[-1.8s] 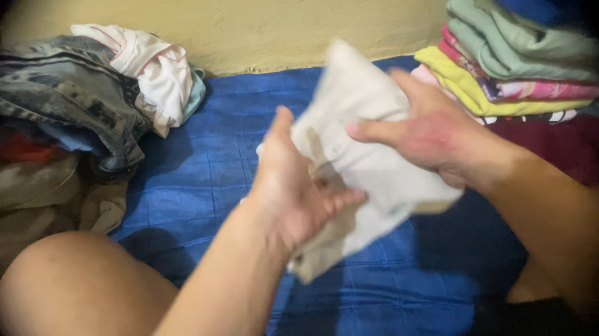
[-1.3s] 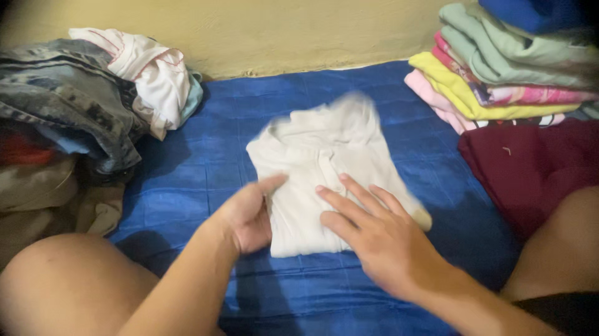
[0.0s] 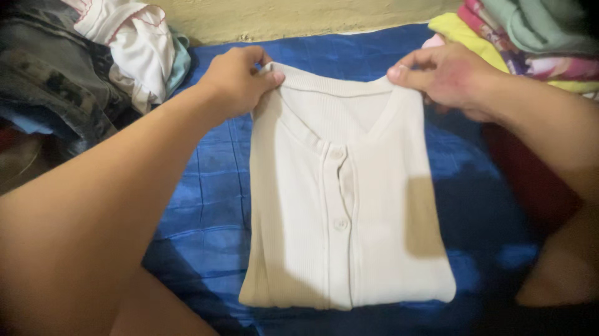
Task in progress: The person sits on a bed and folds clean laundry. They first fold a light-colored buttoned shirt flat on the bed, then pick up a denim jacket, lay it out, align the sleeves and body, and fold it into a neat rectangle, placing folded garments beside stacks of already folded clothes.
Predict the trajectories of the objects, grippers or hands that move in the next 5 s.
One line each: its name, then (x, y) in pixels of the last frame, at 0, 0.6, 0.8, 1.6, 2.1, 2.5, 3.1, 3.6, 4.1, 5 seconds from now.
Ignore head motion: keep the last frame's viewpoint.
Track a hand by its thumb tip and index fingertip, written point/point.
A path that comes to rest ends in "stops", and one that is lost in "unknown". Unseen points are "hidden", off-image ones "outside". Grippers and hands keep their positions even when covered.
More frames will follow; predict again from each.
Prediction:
white buttoned shirt: (342, 196) (346, 206) (341, 208) (336, 216) (331, 217) (332, 221) (358, 238) (357, 237) stops
left hand: (279, 79)/(268, 76) (338, 168)/(306, 133) (326, 160)/(303, 141) (254, 220)/(233, 233) (357, 234)/(324, 186) (274, 216)/(239, 188) (280, 220)/(230, 233) (277, 141)/(268, 138) (286, 142)/(275, 136) (270, 136)/(247, 125)
right hand: (390, 81)/(391, 86) (371, 153)/(368, 129) (356, 155)/(363, 129) (409, 197)/(423, 186) (359, 231)/(356, 185) (394, 210)/(409, 176) (421, 223)/(433, 215) (391, 141)/(389, 132) (384, 137)/(382, 122) (378, 122)/(384, 98)

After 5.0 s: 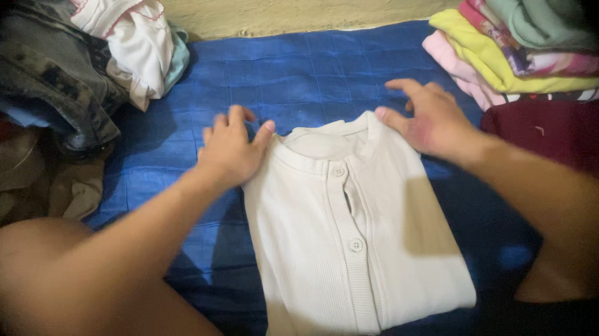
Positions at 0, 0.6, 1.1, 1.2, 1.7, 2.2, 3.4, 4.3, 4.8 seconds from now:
white buttoned shirt: (354, 229) (357, 231) (365, 219) (398, 217) outside outside outside hidden hidden
blue denim jacket: (51, 77) (51, 77) (51, 77) (51, 77) (51, 77) (51, 77) (51, 77) (51, 77) outside
left hand: (272, 128)/(249, 117) (284, 166)/(240, 165) (330, 212)/(343, 205) (359, 207)/(372, 195) outside outside outside (327, 104)/(316, 108) (39, 59)/(10, 93)
right hand: (380, 116)/(387, 92) (394, 168)/(415, 137) (429, 248)/(404, 254) (495, 231)/(451, 203) outside outside outside (346, 140)/(330, 134) (265, 208)/(272, 172)

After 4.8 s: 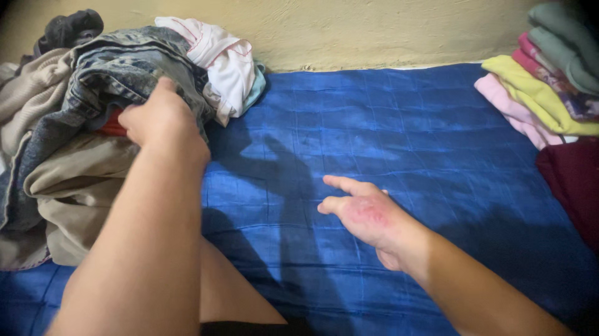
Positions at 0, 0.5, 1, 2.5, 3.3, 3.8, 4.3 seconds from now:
blue denim jacket: (126, 79) (173, 79) (216, 116) (366, 154) (366, 144) (374, 126) (375, 138)
bunch of orange, blue and khaki clothes: (98, 154) (98, 154) (98, 154) (69, 126) (122, 118) (141, 87) (154, 131)
left hand: (167, 79)/(140, 103) outside/(84, 11) outside (249, 119)/(219, 73) (203, 120)/(195, 79) (214, 128)/(203, 111) (239, 71)/(253, 83)
right hand: (318, 206)/(323, 179) (315, 187)/(318, 152) (419, 62)/(401, 65) (442, 123)/(459, 97) (338, 212)/(325, 154) (395, 162)/(386, 127) (456, 158)/(533, 107)

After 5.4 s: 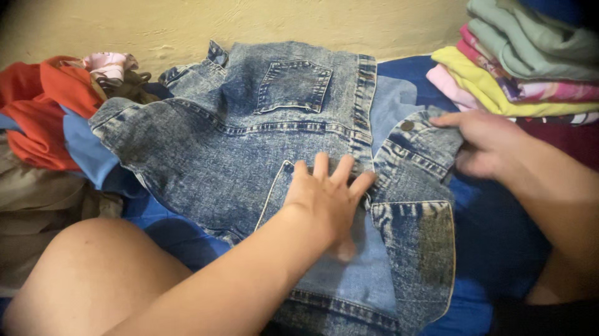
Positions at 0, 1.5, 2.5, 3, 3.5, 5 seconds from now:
blue denim jacket: (285, 168) (284, 175) (295, 195) (303, 198) (298, 196) (293, 196)
left hand: (350, 251)/(369, 173) (339, 211)/(346, 175) (382, 185)/(363, 155) (394, 186)/(377, 173) (373, 155)/(365, 147) (379, 145)/(380, 152)
right hand: (427, 115)/(419, 115) (417, 138)/(390, 147) (397, 174)/(402, 159) (432, 211)/(433, 205) (410, 180)/(414, 182) (398, 144)/(400, 124)

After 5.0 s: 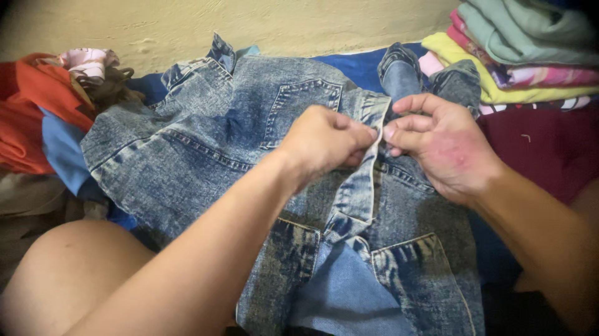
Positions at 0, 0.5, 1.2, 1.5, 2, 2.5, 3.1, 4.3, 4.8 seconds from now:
left hand: (370, 133)/(371, 140) (370, 152)/(361, 153) (374, 162)/(366, 158) (358, 170)/(356, 160) (362, 172)/(360, 155) (368, 171)/(356, 162) (361, 150)/(361, 152) (368, 155)/(356, 144) (372, 153)/(358, 155)
right hand: (389, 132)/(392, 110) (374, 138)/(381, 128) (382, 155)/(387, 149) (380, 156)/(400, 141) (379, 153)/(392, 148) (373, 156)/(390, 133) (373, 154)/(391, 140) (364, 159)/(403, 132) (417, 106)/(410, 99)

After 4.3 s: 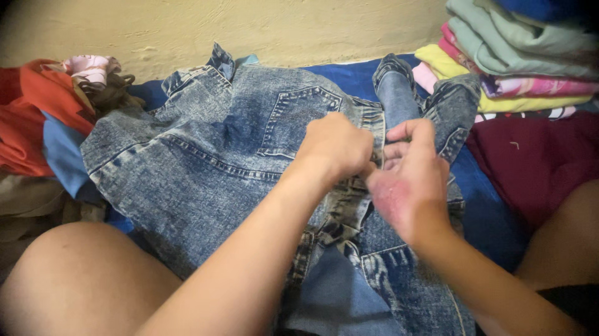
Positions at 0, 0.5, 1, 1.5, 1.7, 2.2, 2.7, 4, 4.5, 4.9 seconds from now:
blue denim jacket: (276, 189) (276, 189) (273, 190) (278, 195) (277, 201) (273, 191) (272, 189) (275, 188) (275, 187) (267, 188)
left hand: (362, 159)/(350, 150) (366, 158)/(352, 160) (387, 199)/(342, 145) (355, 256)/(344, 202) (353, 272)/(337, 209) (379, 170)/(359, 146) (371, 152)/(348, 137) (355, 96)/(373, 96) (366, 114)/(358, 127) (363, 128)/(358, 138)
right hand: (358, 164)/(394, 137) (408, 112)/(401, 106) (393, 155)/(408, 132) (421, 191)/(418, 188) (409, 204)/(406, 193) (419, 194)/(407, 181) (392, 138)/(389, 129) (392, 101)/(387, 103) (377, 111)/(373, 112) (373, 127)/(367, 128)

